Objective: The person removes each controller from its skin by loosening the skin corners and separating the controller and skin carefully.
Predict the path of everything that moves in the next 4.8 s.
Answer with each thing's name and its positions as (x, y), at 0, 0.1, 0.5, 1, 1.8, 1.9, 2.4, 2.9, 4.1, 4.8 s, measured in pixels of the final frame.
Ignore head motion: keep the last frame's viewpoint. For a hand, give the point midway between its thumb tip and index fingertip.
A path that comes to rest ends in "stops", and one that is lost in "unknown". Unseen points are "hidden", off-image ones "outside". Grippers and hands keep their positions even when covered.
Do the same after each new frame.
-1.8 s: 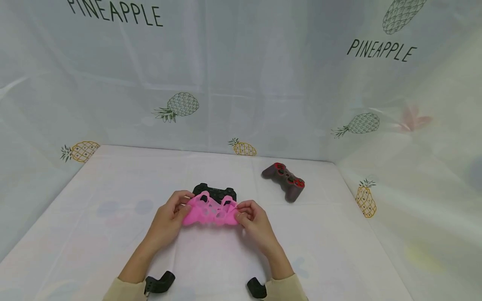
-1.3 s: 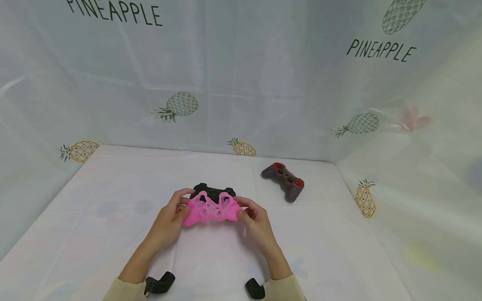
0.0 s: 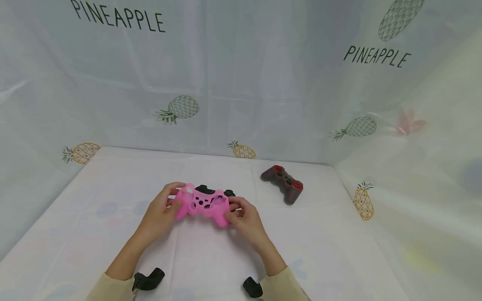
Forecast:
pink silicone controller skin: (203, 205) (198, 203) (174, 198) (151, 198) (143, 217) stops
left hand: (181, 194) (176, 192) (152, 186) (127, 190) (120, 207) (122, 208) (135, 198) (176, 191) (197, 200) (194, 197)
right hand: (225, 210) (220, 209) (196, 203) (172, 202) (164, 215) (165, 216) (183, 209) (226, 195) (229, 206) (227, 202)

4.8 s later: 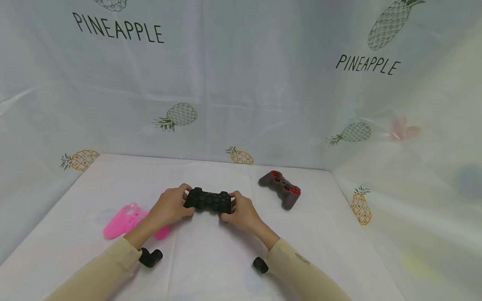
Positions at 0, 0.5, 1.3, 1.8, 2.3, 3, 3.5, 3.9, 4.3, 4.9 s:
black game controller: (209, 201) (194, 191) (161, 183) (154, 183) stops
left hand: (191, 203) (176, 194) (142, 185) (133, 185) (132, 186) (157, 173) (200, 177) (229, 178) (246, 177) (265, 178)
right hand: (225, 207) (211, 196) (178, 187) (170, 186) (169, 187) (209, 185) (258, 188) (283, 193) (293, 196) (298, 199)

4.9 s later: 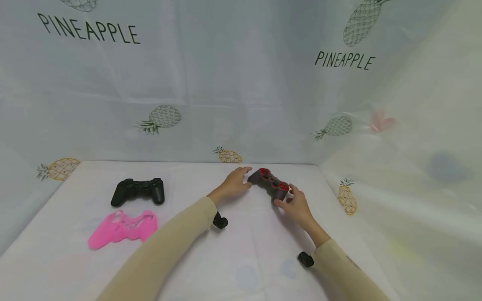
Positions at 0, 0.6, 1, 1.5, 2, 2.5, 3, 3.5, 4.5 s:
red game controller in gray skin: (270, 182) (271, 183) (269, 184) (263, 185) (245, 187) (224, 195) (214, 202) (212, 207) (213, 212)
left hand: (252, 176) (259, 178) (256, 178) (250, 180) (231, 186) (208, 195) (198, 202) (197, 209) (203, 211)
right hand: (286, 194) (283, 193) (281, 193) (279, 193) (262, 194) (241, 200) (231, 205) (229, 208) (229, 210)

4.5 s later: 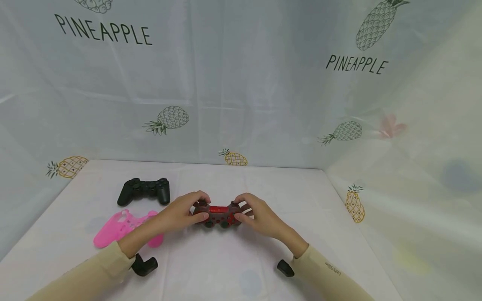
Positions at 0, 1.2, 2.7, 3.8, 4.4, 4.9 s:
red game controller in gray skin: (219, 214) (216, 223) (212, 231) stops
left hand: (209, 213) (205, 227) (196, 234) stops
right hand: (235, 213) (231, 228) (223, 230) stops

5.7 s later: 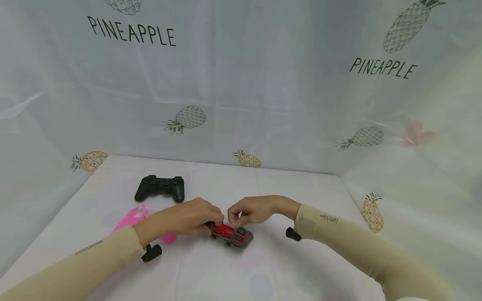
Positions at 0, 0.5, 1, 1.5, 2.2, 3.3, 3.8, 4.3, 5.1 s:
red game controller in gray skin: (227, 233) (228, 226) (231, 222) (233, 219) (233, 217) stops
left hand: (211, 235) (215, 229) (220, 224) (222, 220) stops
right hand: (239, 229) (249, 226) (254, 223) (254, 219) (251, 216) (249, 214) (248, 216) (250, 215) (260, 220)

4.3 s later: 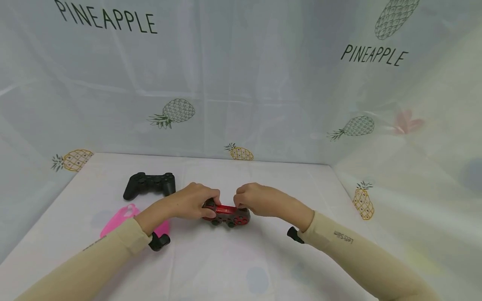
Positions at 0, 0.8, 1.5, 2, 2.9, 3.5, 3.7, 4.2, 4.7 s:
left hand: (216, 215) (216, 213) (217, 210) (218, 208) (218, 205) (218, 205) (218, 205) (219, 214) (218, 224)
right hand: (243, 210) (254, 215) (255, 215) (254, 211) (258, 218) (255, 220) (256, 214) (236, 210) (232, 221)

